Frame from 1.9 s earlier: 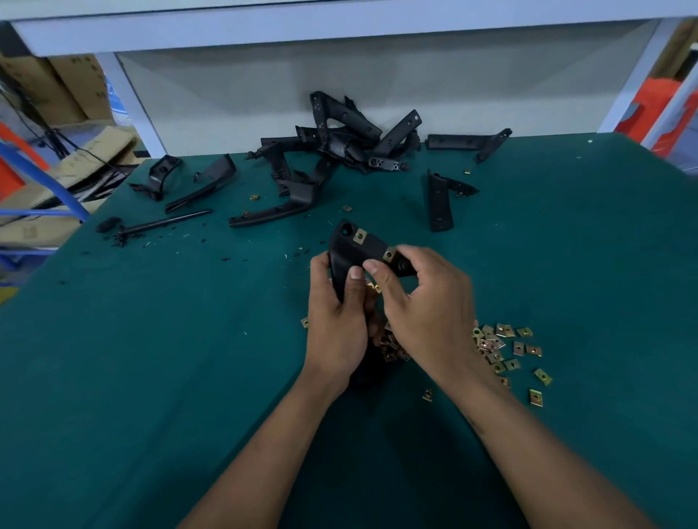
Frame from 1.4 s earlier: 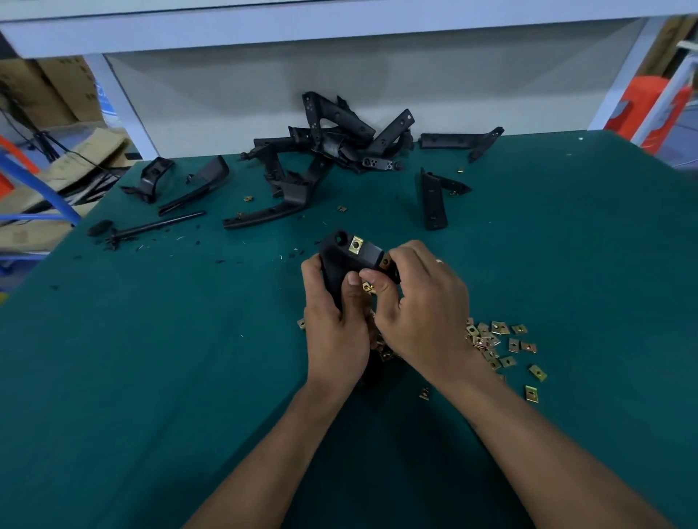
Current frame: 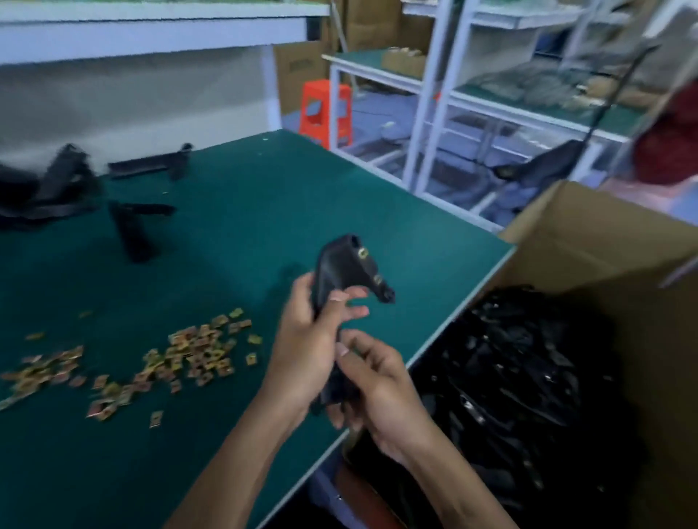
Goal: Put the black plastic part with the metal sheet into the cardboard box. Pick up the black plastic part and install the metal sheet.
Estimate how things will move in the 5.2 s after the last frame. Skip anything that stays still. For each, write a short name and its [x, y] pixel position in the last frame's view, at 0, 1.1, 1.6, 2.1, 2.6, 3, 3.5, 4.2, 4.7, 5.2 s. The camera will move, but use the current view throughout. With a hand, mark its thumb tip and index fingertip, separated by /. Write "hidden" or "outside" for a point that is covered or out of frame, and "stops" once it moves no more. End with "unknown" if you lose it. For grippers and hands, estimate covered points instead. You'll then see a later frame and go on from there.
black plastic part: [133, 228] [133, 228] [126, 221] [14, 281] outside outside outside [95, 343] [95, 340] [106, 342]
small brass metal clip: hidden hidden hidden hidden hidden hidden [148, 348] [128, 314] [100, 325] [124, 327]
left hand: [340, 288]/[342, 280] [181, 294]/[201, 286] [63, 346]/[74, 337] outside/[3, 316] outside outside [6, 346]/outside [100, 354]/[85, 356] [100, 350]/[84, 352] [113, 350]/[92, 367]
right hand: [333, 347]/[326, 356] [356, 295]/[345, 292] [121, 253]/[109, 250] [96, 330]/[69, 305] [37, 435]/[31, 436] [82, 360]/[76, 369] [151, 347]/[135, 348] [133, 314]/[116, 314] [107, 323]/[93, 313] [132, 316]/[115, 331]

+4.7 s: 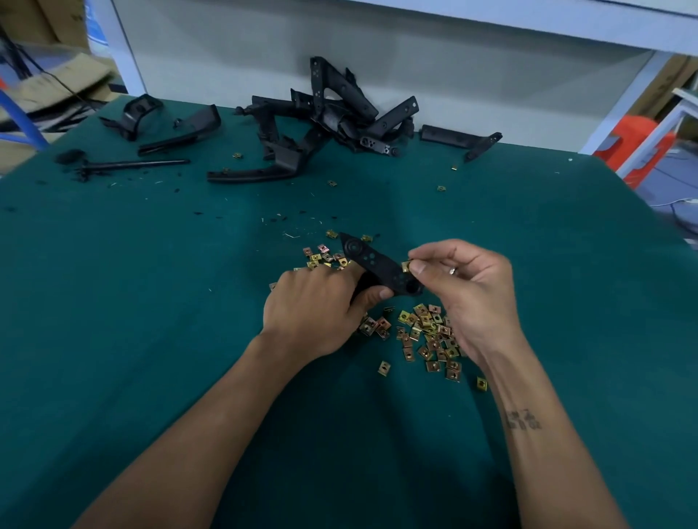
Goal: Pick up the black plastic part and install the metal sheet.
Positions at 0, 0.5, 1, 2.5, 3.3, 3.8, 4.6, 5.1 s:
black plastic part: [376, 268] [381, 276] [381, 271] [378, 275] [350, 241] [350, 243] [347, 239] [373, 270]
small brass metal clip: [406, 265] [411, 276] [413, 265] [401, 276] [376, 241] [376, 241] [373, 238] [397, 278]
small brass metal clip: hidden hidden hidden hidden hidden hidden [362, 315] [418, 252]
left hand: [391, 285]/[361, 270] [394, 289]/[358, 286] [392, 290]/[360, 273] [389, 287]/[352, 291] [368, 255]/[332, 258] [364, 254]/[330, 253] [358, 252]/[325, 261] [380, 284]/[359, 273]
right hand: [408, 267]/[410, 253] [420, 271]/[407, 276] [412, 267]/[418, 260] [405, 265]/[403, 264] [375, 254]/[380, 238] [395, 277]/[393, 279] [361, 307]/[361, 308] [425, 257]/[418, 248]

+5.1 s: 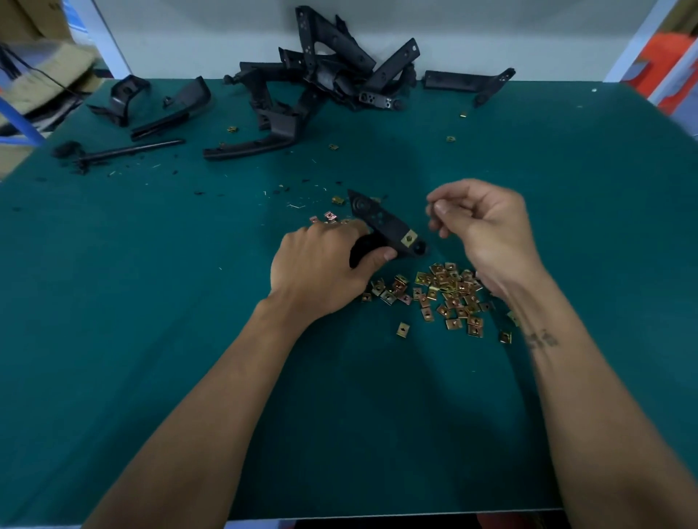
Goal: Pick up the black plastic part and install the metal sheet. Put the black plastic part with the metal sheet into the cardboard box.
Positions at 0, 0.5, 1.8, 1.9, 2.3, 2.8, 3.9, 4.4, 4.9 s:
black plastic part: [382, 229] [390, 238] [389, 234] [388, 233] [386, 229] [384, 232] [378, 223] [620, 221] outside
small brass metal clip: [409, 238] [417, 253] [417, 250] [416, 248] [414, 246] hidden [405, 230] [664, 235] hidden
small brass metal clip: [430, 207] [404, 205] [396, 220] [394, 220] [400, 211] [393, 216] [375, 212] [640, 195] hidden
left hand: [392, 245]/[369, 236] [399, 254]/[381, 240] [399, 254]/[382, 236] [400, 253]/[382, 236] [399, 250]/[378, 236] [399, 253]/[377, 240] [383, 244]/[364, 233] [604, 223]/[529, 221] outside
right hand: [438, 212]/[429, 203] [399, 227]/[406, 200] [396, 209]/[393, 204] [396, 207]/[398, 203] [406, 201]/[406, 200] [401, 201]/[402, 204] [383, 227]/[379, 205] [636, 235]/[656, 196] outside

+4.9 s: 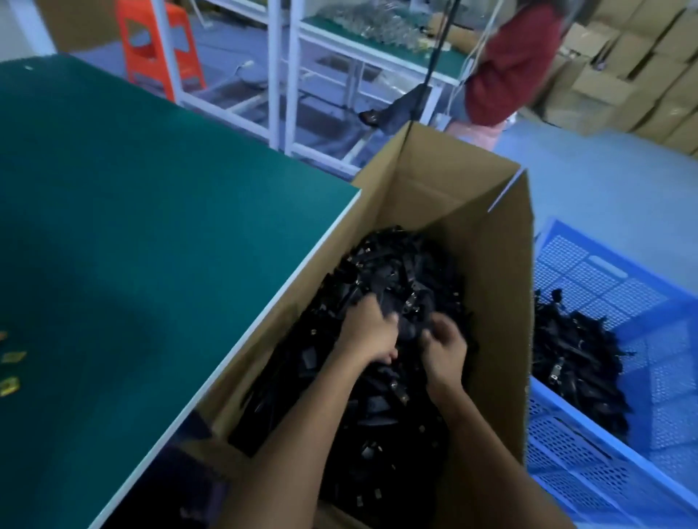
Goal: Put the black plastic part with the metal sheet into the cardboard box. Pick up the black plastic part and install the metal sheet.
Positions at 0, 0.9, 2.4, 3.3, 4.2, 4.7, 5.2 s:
left hand: [391, 311]/[387, 317] [168, 267]/[191, 255] outside outside outside outside outside
right hand: [423, 336]/[424, 321] [213, 196]/[209, 190] outside outside outside outside outside

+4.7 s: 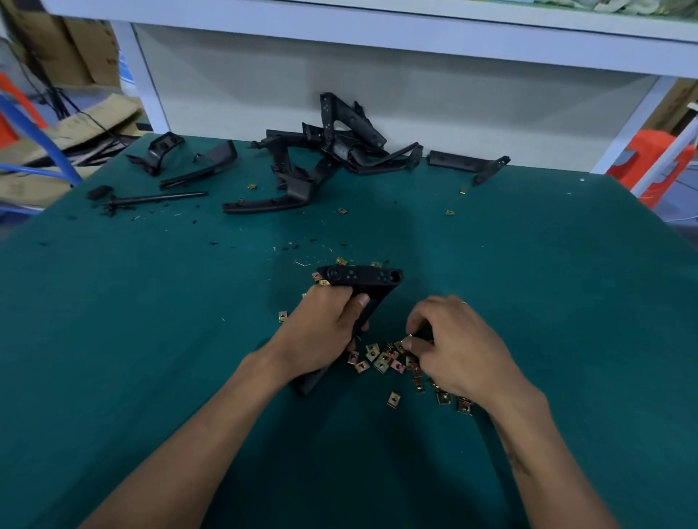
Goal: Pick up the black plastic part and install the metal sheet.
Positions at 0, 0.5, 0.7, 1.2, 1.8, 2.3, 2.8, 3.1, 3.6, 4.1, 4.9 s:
black plastic part: [360, 300] [367, 302] [365, 303] [362, 294] [355, 291] [351, 286] stops
small brass metal clip: [405, 341] [419, 290] [416, 296] [403, 293] [390, 292] stops
left hand: [361, 292]/[357, 319] [366, 296]/[369, 319] [364, 297]/[365, 321] [396, 296]/[390, 311] [381, 284]/[386, 309] [384, 286]/[382, 306] [387, 295]/[382, 314] [386, 294]/[388, 303] [387, 304]/[379, 315] [385, 299]/[375, 310] [390, 299]/[381, 318]
right hand: [404, 335]/[408, 330] [418, 294]/[421, 288] [415, 298]/[419, 283] [397, 302]/[402, 288] [391, 298]/[392, 289] [392, 295]/[396, 289] [387, 304]/[388, 292] [389, 301]/[394, 284] [390, 310]/[391, 296] [383, 306]/[390, 291] [384, 305]/[392, 290]

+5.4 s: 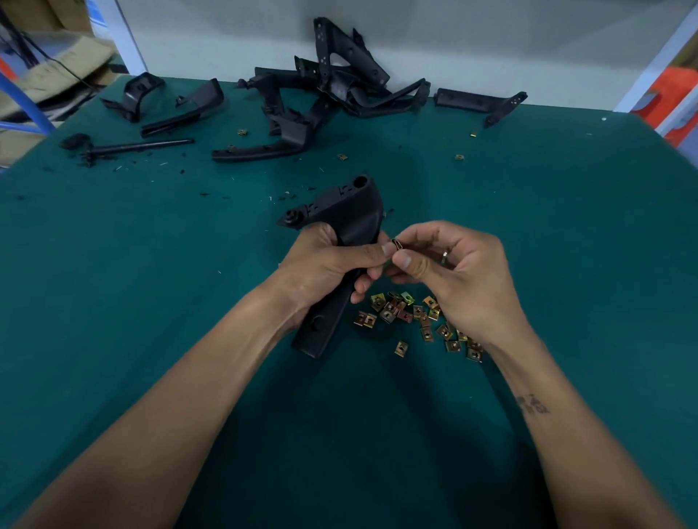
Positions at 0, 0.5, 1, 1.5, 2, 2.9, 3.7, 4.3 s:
black plastic part: [349, 232] [354, 235] [365, 238] [378, 231] [384, 250] [394, 261] [392, 260] [389, 256]
small brass metal clip: [397, 244] [397, 243] [435, 220] [441, 220] [437, 225] [427, 233] [422, 234] [415, 236]
left hand: [390, 249]/[388, 258] [390, 246]/[386, 252] [383, 245]/[375, 273] [383, 234]/[386, 260] [405, 276]/[407, 263] [409, 288]/[399, 256] [405, 285]/[380, 267] [401, 282]/[379, 268]
right hand: [397, 251]/[397, 242] [402, 252]/[397, 249] [438, 224]/[438, 208] [442, 215]/[448, 201] [435, 227]/[436, 207] [426, 231]/[426, 214] [421, 227]/[426, 221] [413, 230]/[419, 231]

